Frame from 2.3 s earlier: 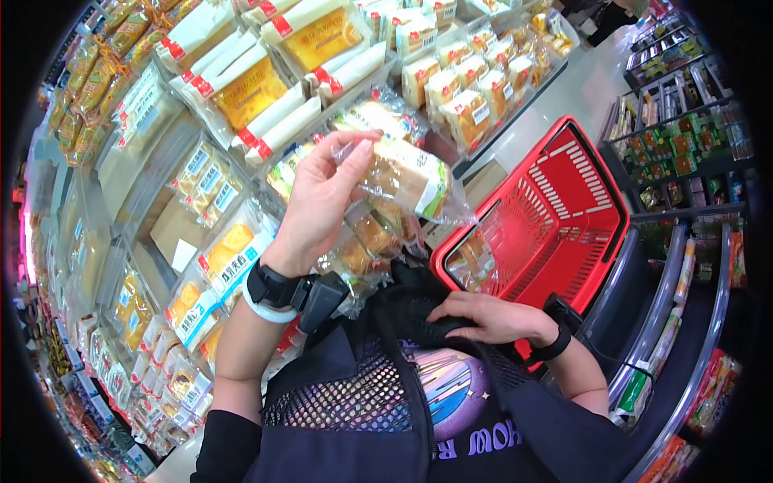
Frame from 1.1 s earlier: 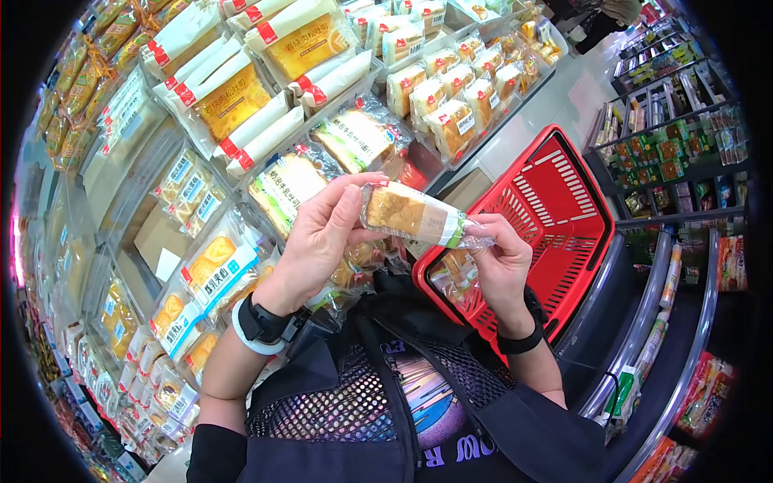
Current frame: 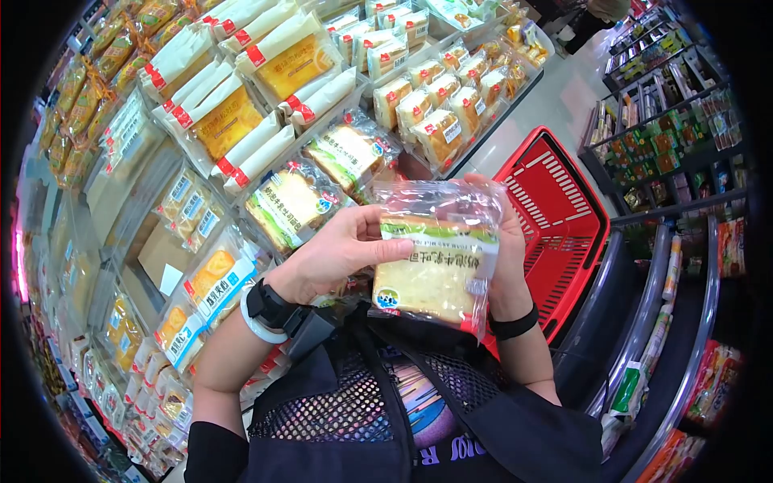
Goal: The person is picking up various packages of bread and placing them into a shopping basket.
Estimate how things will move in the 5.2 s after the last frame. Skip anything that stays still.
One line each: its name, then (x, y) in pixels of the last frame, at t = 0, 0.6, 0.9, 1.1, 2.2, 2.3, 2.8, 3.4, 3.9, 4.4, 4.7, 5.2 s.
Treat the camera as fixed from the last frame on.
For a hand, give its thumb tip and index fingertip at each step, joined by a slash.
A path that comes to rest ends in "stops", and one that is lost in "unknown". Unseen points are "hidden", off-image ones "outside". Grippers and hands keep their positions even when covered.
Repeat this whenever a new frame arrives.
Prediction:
clear toast bread pack with green band: (432, 260) (435, 219) (451, 237) (451, 229) (488, 237) (495, 242) (489, 245) (497, 244) (467, 243) (477, 252) hidden hidden
clear toast bread pack with green band: (368, 235) (368, 235) (368, 235) (368, 235) (368, 235) (368, 235) (368, 235) (368, 235) (368, 235) (363, 227) (376, 224) (383, 232)
left hand: (412, 249)/(419, 221) (392, 238)/(376, 172) (419, 257)/(414, 183) (422, 243)/(415, 198) (446, 248)/(438, 195) (449, 245)/(442, 196) (459, 261)/(455, 225) (469, 291)/(493, 264) (342, 214)/(350, 188) (340, 207)/(340, 186) (316, 215)/(318, 190) (333, 204)/(359, 195)
right hand: (474, 204)/(466, 185) (467, 262)/(492, 198) (484, 244)/(497, 189) (501, 230)/(515, 187) (510, 233)/(515, 198) (510, 238)/(513, 202) (505, 236)/(507, 207) (499, 246)/(500, 219) (475, 255)/(478, 234) (381, 248)/(392, 221) (404, 229)/(406, 226) (428, 259)/(424, 245)

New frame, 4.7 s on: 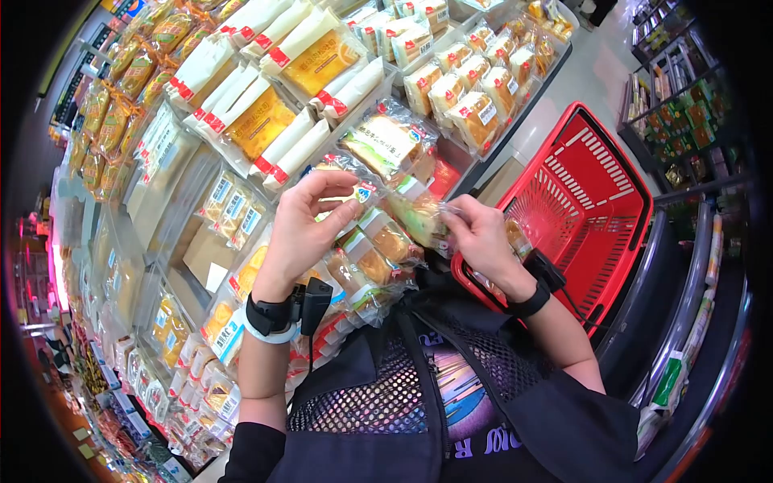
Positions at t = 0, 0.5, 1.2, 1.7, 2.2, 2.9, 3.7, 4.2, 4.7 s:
clear toast bread pack with green band: (418, 211) (423, 218) (443, 208) (463, 216) (444, 221) (455, 225) (474, 262) (483, 198) (564, 201)
left hand: (354, 204)/(354, 180) (369, 192)/(395, 182) (402, 245)/(393, 164) (418, 229)/(416, 193) (383, 211)/(383, 205) unknown
right hand: (445, 214)/(447, 211) (469, 243)/(463, 229) (483, 220)/(495, 181) (491, 238)/(509, 208) (501, 239)/(513, 230) (515, 231)/(530, 229) (550, 227)/(561, 227) (512, 208)/(499, 175) (559, 212)/(567, 199)

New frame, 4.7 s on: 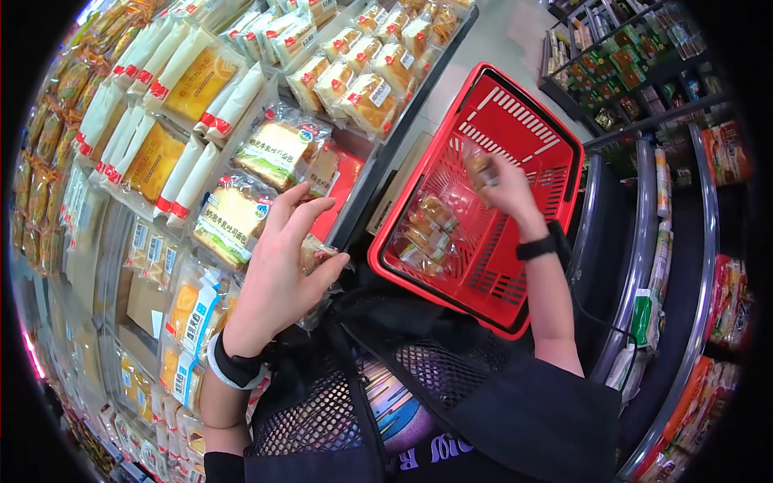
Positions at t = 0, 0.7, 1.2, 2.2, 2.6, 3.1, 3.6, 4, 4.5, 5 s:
clear toast bread pack with green band: (481, 167) (440, 204) (443, 203) (443, 205) (441, 205) (439, 203) (439, 203) (439, 203) hidden hidden
clear toast bread pack with green band: (314, 254) (314, 254) (314, 254) (314, 254) (314, 254) (314, 254) (300, 247) (306, 234) (356, 219) (311, 250)
left hand: (340, 259)/(330, 203) (329, 253)/(320, 201) (318, 259)/(307, 207) (316, 268)/(309, 222) (315, 271)/(305, 227) (260, 260)/(275, 228) (226, 267)/(230, 229) (230, 272)/(228, 239) (288, 292)/(252, 211) (290, 296)/(271, 243)
right hand: (478, 179)/(485, 163) (448, 214)/(446, 191) (460, 218)/(450, 195) (458, 201)/(452, 186) (452, 204)/(449, 185) (452, 168)/(447, 159) (320, 272)/(316, 243) (319, 256)/(321, 248) (397, 178)/(392, 186) (368, 248)/(355, 197)

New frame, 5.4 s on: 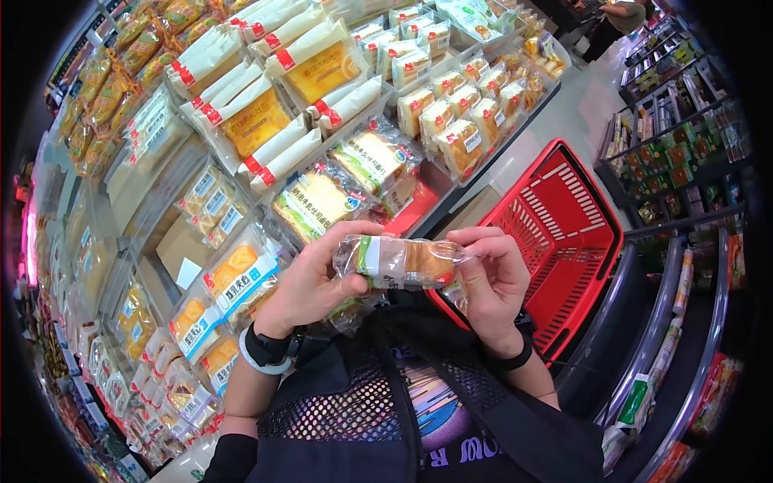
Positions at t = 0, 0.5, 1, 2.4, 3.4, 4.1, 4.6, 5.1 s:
clear toast bread pack with green band: (401, 261) (414, 257) (420, 249) (431, 263) (461, 239) (465, 203) (482, 223) (510, 231)
left hand: (382, 291)/(385, 234) (373, 258)/(381, 229) (376, 273)/(371, 223) (380, 218)/(376, 224) (399, 219)/(398, 216) (444, 236)/(432, 185) (449, 274)/(470, 223) (308, 243)/(306, 218)
right hand: (458, 259)/(463, 252) (494, 235)/(494, 227) (479, 248)/(485, 238) (496, 222)/(492, 224) (527, 204)/(521, 207) (541, 175)/(534, 165) (516, 215)/(499, 196) (510, 235)/(519, 220)

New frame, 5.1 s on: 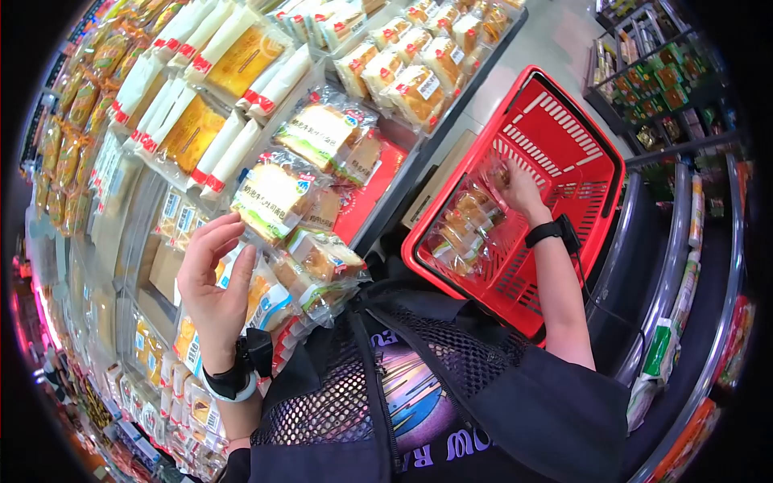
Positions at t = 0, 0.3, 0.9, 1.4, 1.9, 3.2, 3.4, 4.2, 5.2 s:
clear toast bread pack with green band: (324, 256) (324, 256) (308, 255) (372, 220) (386, 215) (426, 200) (415, 196) (364, 198) (386, 211)
clear toast bread pack with green band: (275, 196) (275, 196) (275, 196) (275, 196) (270, 197) (270, 193) (253, 187) stops
left hand: (247, 248)/(237, 223) (240, 252)/(229, 229) (235, 257)/(224, 235) (254, 252)/(246, 228) (331, 228)/(319, 193) (232, 194)/(229, 142) (311, 238)/(325, 178) (290, 208)/(294, 198) (311, 238)/(307, 226)
right hand: (497, 180)/(504, 162) (483, 185)/(489, 168) (336, 282)/(327, 267) (410, 167)/(410, 169) (427, 167)/(427, 167) (491, 159)/(485, 160) (472, 160)/(449, 155) (436, 209)/(439, 161) (483, 188)/(484, 184)

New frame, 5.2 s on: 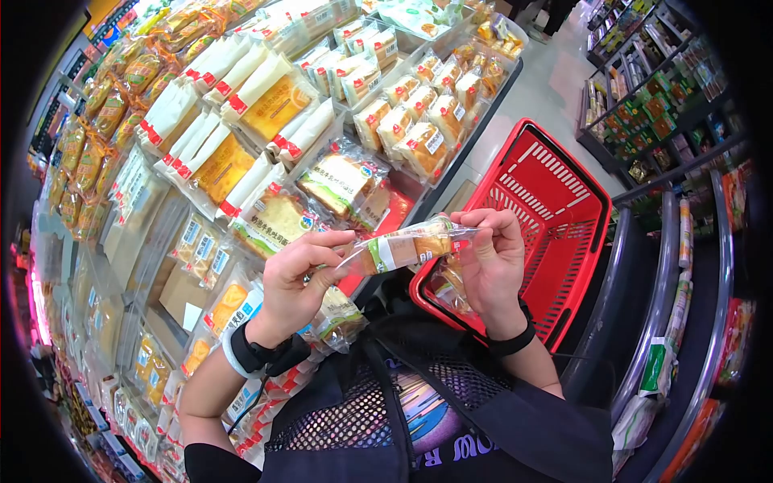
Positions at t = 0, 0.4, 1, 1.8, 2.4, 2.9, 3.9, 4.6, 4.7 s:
clear toast bread pack with green band: (405, 248) (417, 254) (419, 252) (424, 251) (428, 294) (514, 226) (500, 207) (482, 231) (482, 231)
clear toast bread pack with green band: (335, 320) (335, 320) (335, 320) (335, 320) hidden hidden (327, 301) (330, 309) (327, 310)
left hand: (340, 269)/(338, 258) (359, 281)/(367, 262) (355, 279)/(357, 270) (366, 284)/(362, 273) (397, 284)/(406, 255) (382, 301)/(380, 255) (335, 329)/(355, 315) (300, 357)/(317, 287) (300, 369)/(309, 297)
right hand: (482, 229)/(482, 226) (495, 234)/(495, 231) (497, 239)/(497, 234) (495, 232)/(496, 229) (436, 233)/(428, 203) (528, 252)/(529, 206) (501, 206)/(506, 184) (355, 337)/(337, 294) (355, 341)/(334, 303)

